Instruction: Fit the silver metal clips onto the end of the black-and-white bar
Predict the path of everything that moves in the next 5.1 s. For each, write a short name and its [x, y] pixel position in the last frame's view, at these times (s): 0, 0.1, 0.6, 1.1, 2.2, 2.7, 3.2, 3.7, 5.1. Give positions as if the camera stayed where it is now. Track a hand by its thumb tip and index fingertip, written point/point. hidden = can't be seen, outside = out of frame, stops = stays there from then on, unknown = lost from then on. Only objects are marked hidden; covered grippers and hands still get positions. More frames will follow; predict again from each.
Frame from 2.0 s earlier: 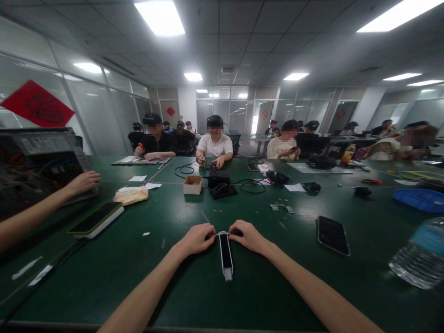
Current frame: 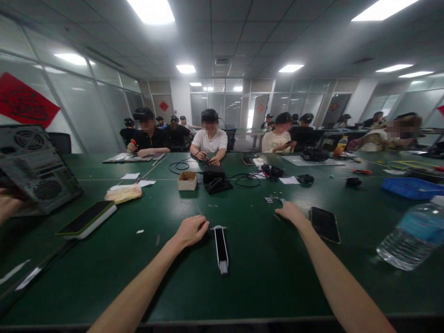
small silver metal clip: [276, 215] [276, 215] [250, 212] [228, 226] [225, 228] stops
left hand: [208, 222]/[205, 229] [208, 223]/[205, 230] [212, 233]/[212, 228] stops
right hand: [277, 210]/[283, 209] [276, 210]/[283, 208] [253, 212]/[250, 212] [232, 226]/[228, 225] [228, 230]/[226, 229] [229, 229]/[225, 228] [228, 227]/[227, 227] [228, 228]/[226, 228] [280, 200]/[278, 196]

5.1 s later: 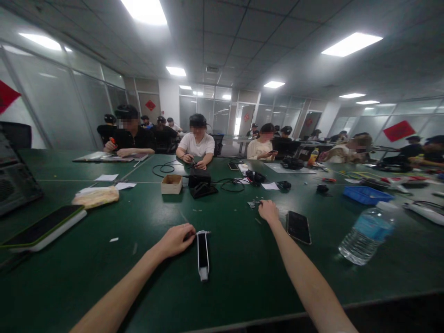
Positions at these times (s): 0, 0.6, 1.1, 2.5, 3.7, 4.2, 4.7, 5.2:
small silver metal clip: hidden hidden hidden [255, 204] [255, 207] [226, 220] [227, 222] [228, 225]
right hand: [261, 205]/[260, 202] [261, 203]/[260, 203] [266, 200]/[265, 201] [260, 208]/[255, 200] [258, 212]/[256, 210] [232, 230]/[227, 226] [230, 226]/[228, 228] [228, 221]/[226, 223]

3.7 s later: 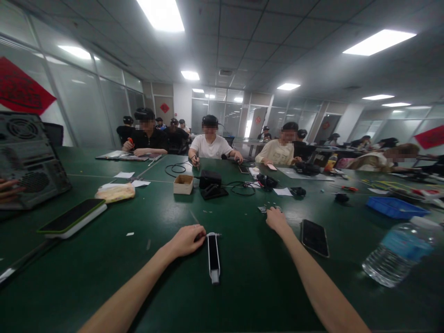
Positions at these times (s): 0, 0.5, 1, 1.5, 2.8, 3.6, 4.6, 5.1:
small silver metal clip: [266, 212] [237, 223] [238, 225] [238, 228] [224, 232] [220, 235] [213, 235] [213, 237]
left hand: [203, 238]/[204, 239] [203, 238]/[204, 238] [203, 238]/[205, 238] [204, 238]/[205, 237] [198, 238]/[199, 236] [203, 239]/[204, 237] [211, 239]/[212, 233] [213, 241]/[213, 239]
right hand: [269, 217]/[267, 215] [242, 234]/[237, 229] [240, 229]/[238, 231] [239, 225]/[236, 226] [225, 232]/[223, 232] [223, 235]/[221, 238] [219, 237]/[216, 236] [217, 238]/[215, 239]

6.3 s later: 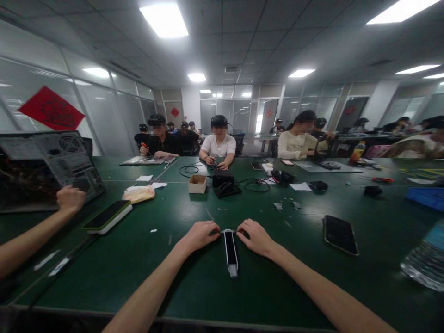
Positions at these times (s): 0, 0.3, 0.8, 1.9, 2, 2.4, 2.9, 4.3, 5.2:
small silver metal clip: hidden hidden [260, 222] [257, 226] [255, 226] [232, 232] [232, 231] [235, 231] [235, 231]
left hand: [218, 235]/[219, 233] [220, 234]/[221, 233] [221, 230]/[221, 231] [219, 224]/[221, 223] [221, 225]/[223, 223] [233, 237]/[233, 236] [230, 234]/[230, 233] [218, 235]/[221, 234] [221, 234]/[223, 233]
right hand: [239, 233]/[238, 233] [239, 232]/[237, 233] [261, 222]/[259, 224] [261, 223]/[261, 224] [257, 220]/[257, 222] [235, 234]/[232, 236] [234, 232]/[232, 234] [240, 232]/[238, 234] [256, 222]/[253, 222]

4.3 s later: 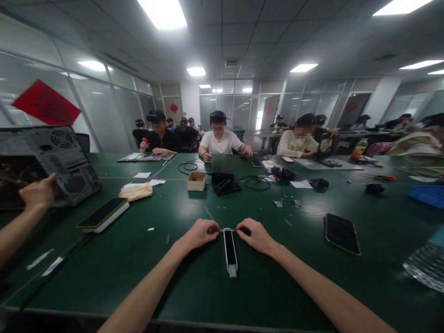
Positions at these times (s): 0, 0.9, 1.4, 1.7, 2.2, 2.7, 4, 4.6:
right hand: [240, 231]/[237, 232] [256, 220]/[252, 221] [254, 224]/[256, 227] [256, 223]/[257, 226] [260, 224]/[256, 226] stops

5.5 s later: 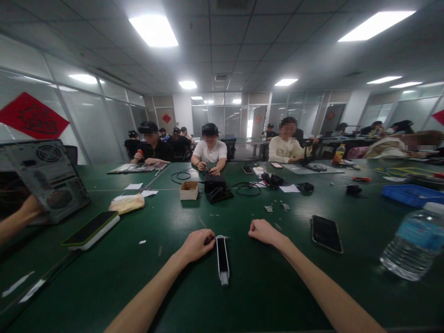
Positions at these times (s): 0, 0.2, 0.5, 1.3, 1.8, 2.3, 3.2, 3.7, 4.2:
right hand: [250, 233]/[250, 235] [246, 234]/[245, 233] [236, 236]/[234, 236] [233, 237]/[229, 237] [232, 238]/[228, 239] [230, 238]/[226, 239] [229, 237]/[225, 237] [230, 240]/[228, 240] [231, 239]/[229, 240]

